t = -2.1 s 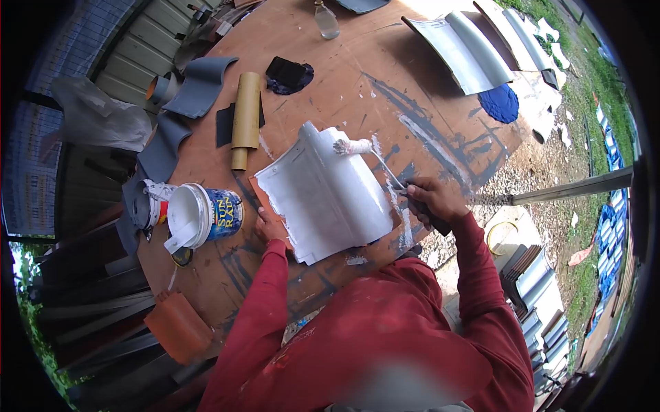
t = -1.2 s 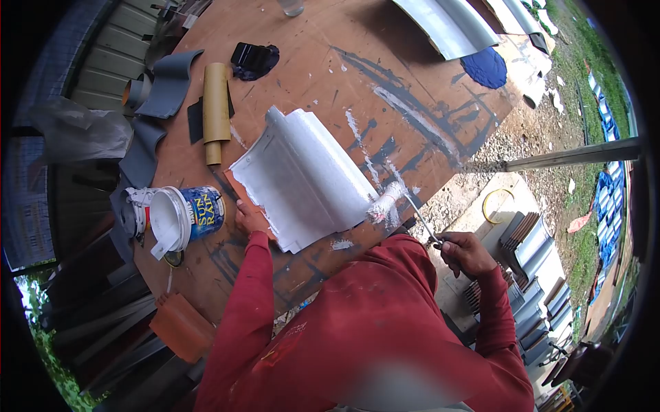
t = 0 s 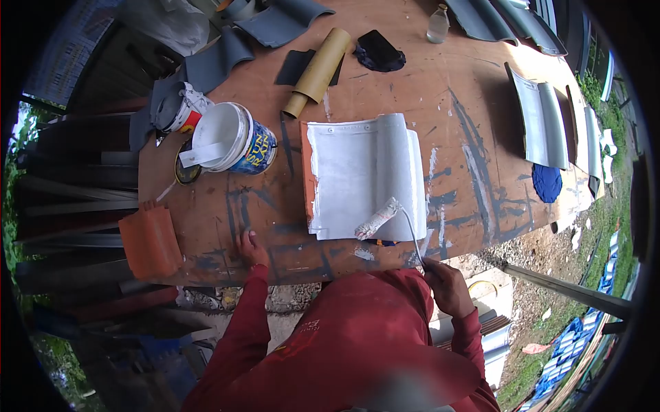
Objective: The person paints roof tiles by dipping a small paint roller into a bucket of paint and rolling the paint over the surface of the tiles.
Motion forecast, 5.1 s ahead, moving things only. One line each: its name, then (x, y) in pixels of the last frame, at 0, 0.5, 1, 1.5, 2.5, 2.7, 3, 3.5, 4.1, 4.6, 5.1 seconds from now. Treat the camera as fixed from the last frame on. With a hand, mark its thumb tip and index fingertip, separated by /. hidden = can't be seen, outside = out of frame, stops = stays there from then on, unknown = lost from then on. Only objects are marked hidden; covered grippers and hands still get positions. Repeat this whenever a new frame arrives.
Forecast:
small paint roller: (400, 209) (319, 166) (332, 187) (323, 187) (332, 170) (316, 173) (317, 176) (315, 182) (316, 181) (392, 162) (327, 161)
left hand: (252, 231)/(248, 229) (233, 254)/(223, 253) stops
right hand: (428, 275)/(426, 261) (362, 208)/(358, 201) (378, 200)/(377, 195) (374, 197)/(371, 193) (378, 174)/(378, 172) (368, 178)/(368, 177) (365, 186)/(364, 184) (364, 193)/(364, 192) (367, 190)/(367, 188) (438, 169)/(440, 170) (374, 168)/(374, 167)

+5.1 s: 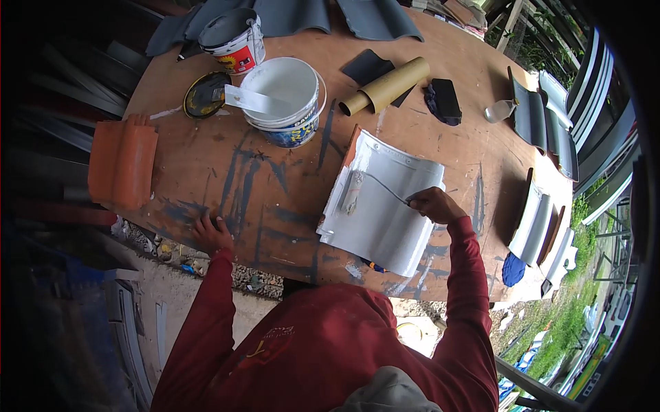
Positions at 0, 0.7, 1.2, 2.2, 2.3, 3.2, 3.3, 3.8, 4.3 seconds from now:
small paint roller: (369, 176) (378, 150) (402, 165) (413, 173) (429, 176) (376, 139) (374, 137) (378, 140) (381, 168)
right hand: (411, 204)/(408, 202) (417, 175)/(421, 184) (440, 185)/(441, 188) (446, 192)/(451, 196) (463, 190)/(467, 194) (421, 155)/(428, 164) (418, 155)/(423, 162) (415, 167)/(420, 178) (406, 203)/(403, 214)

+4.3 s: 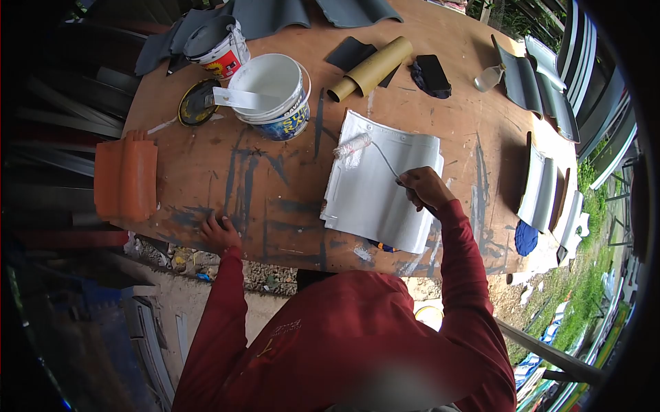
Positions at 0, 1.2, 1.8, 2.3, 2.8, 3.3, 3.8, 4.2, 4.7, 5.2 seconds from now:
small paint roller: (374, 145) (411, 221) (426, 235) (385, 213) (396, 203) (466, 222) (479, 233) (462, 253) (467, 211) (437, 245)
white-painted roof tile: (382, 183) (382, 183) (390, 187) (418, 193) (432, 191) (435, 185) (435, 181) (433, 185) (427, 183) (387, 193)
left hand: (223, 217)/(211, 214) (277, 210)/(276, 211) (329, 190)/(333, 201) (337, 151)/(369, 184) (339, 130)/(388, 176) (354, 117)/(396, 160) (367, 113)/(394, 155) (361, 111)/(394, 149) (348, 127)/(385, 163) (317, 211)/(333, 222)
right hand: (404, 176)/(403, 188) (447, 250)/(449, 252) (459, 287)/(458, 282) (439, 277)/(440, 265) (453, 270)/(454, 258) (495, 277)/(497, 267) (488, 286)/(485, 278) (460, 300)/(455, 296) (480, 276)/(480, 264) (471, 282)/(472, 275)

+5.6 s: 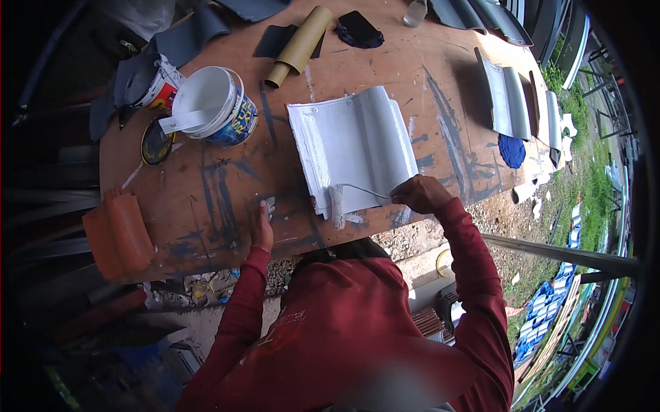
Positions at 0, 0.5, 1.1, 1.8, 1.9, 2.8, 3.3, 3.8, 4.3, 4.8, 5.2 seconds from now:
small paint roller: (353, 187) (355, 154) (340, 143) (317, 52) (270, 50) (261, 88) stops
white-painted roof tile: (352, 152) (352, 152) (352, 152) (352, 152) (352, 152) (352, 152) (365, 149) (443, 92) stops
left hand: (258, 202)/(274, 200) (245, 225)/(235, 215) (241, 225)/(233, 214) (240, 225)/(233, 215) (240, 224)/(234, 215) (264, 208)/(273, 202) (308, 186)/(315, 190) (397, 102)/(399, 115) (368, 147)/(369, 149) (202, 254)/(205, 252) (110, 278)/(99, 278)
right hand: (397, 199)/(397, 196) (397, 161)/(397, 158) (381, 142)/(383, 141) (352, 94)/(348, 84) (297, 90)/(292, 80) (434, 128)/(424, 137) (405, 87)/(397, 106) (477, 35)/(470, 45) (430, 143)/(411, 160) (340, 190)/(333, 178) (160, 274)/(161, 263)

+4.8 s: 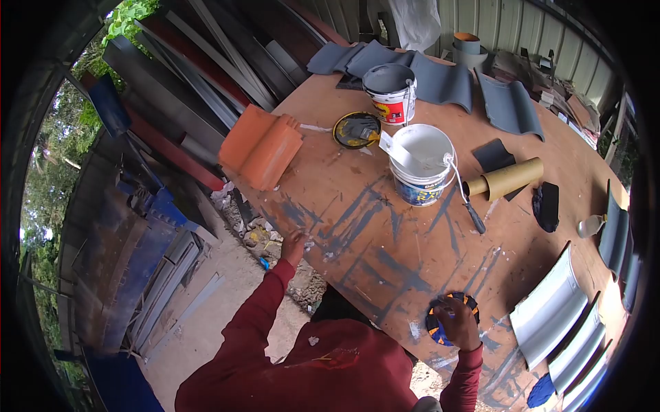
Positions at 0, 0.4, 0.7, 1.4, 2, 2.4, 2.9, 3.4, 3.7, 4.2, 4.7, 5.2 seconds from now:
terracotta roof tile: (260, 146) (257, 146) (265, 149) (263, 146) (327, 187) (339, 206) (328, 196) (328, 196) (328, 196) (328, 196) (328, 196) (334, 200)
left hand: (306, 235)/(309, 236) (225, 160)/(217, 149) (235, 142)/(230, 137) (236, 121)/(236, 127) (299, 157)/(293, 156) (315, 189)/(311, 181) (352, 197)/(353, 176) (335, 235)/(345, 212) (353, 209)/(356, 186) (325, 236)/(336, 218) (287, 208)/(287, 193) (288, 193)/(292, 191)
right hand: (437, 311)/(441, 299) (270, 214)/(278, 207) (262, 185)/(273, 185) (264, 162)/(286, 167) (335, 220)/(363, 225) (354, 225)/(375, 217) (345, 229)/(370, 218) (346, 234)/(367, 223) (347, 234)/(367, 222) (409, 244)/(431, 236) (431, 244)/(442, 235) (460, 225)/(473, 213)

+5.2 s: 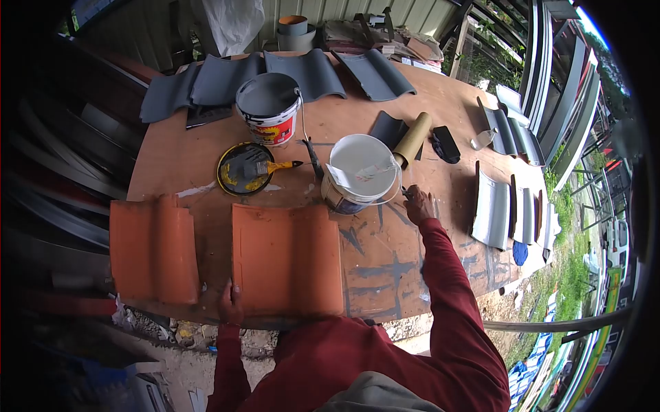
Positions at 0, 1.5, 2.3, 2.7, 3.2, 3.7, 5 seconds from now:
small paint roller: (399, 177) (369, 154) (329, 218) (269, 274) (285, 283) (273, 291) (254, 323)
left hand: (233, 287)/(229, 280) (225, 286)/(223, 283) (217, 292)/(212, 284) (216, 297)/(206, 286) stops
right hand: (405, 204)/(409, 189) (401, 144)/(404, 146) (381, 279)/(373, 259) (311, 282)/(307, 278) (332, 288)/(326, 284) (330, 305)/(318, 296) (303, 323)/(302, 322)

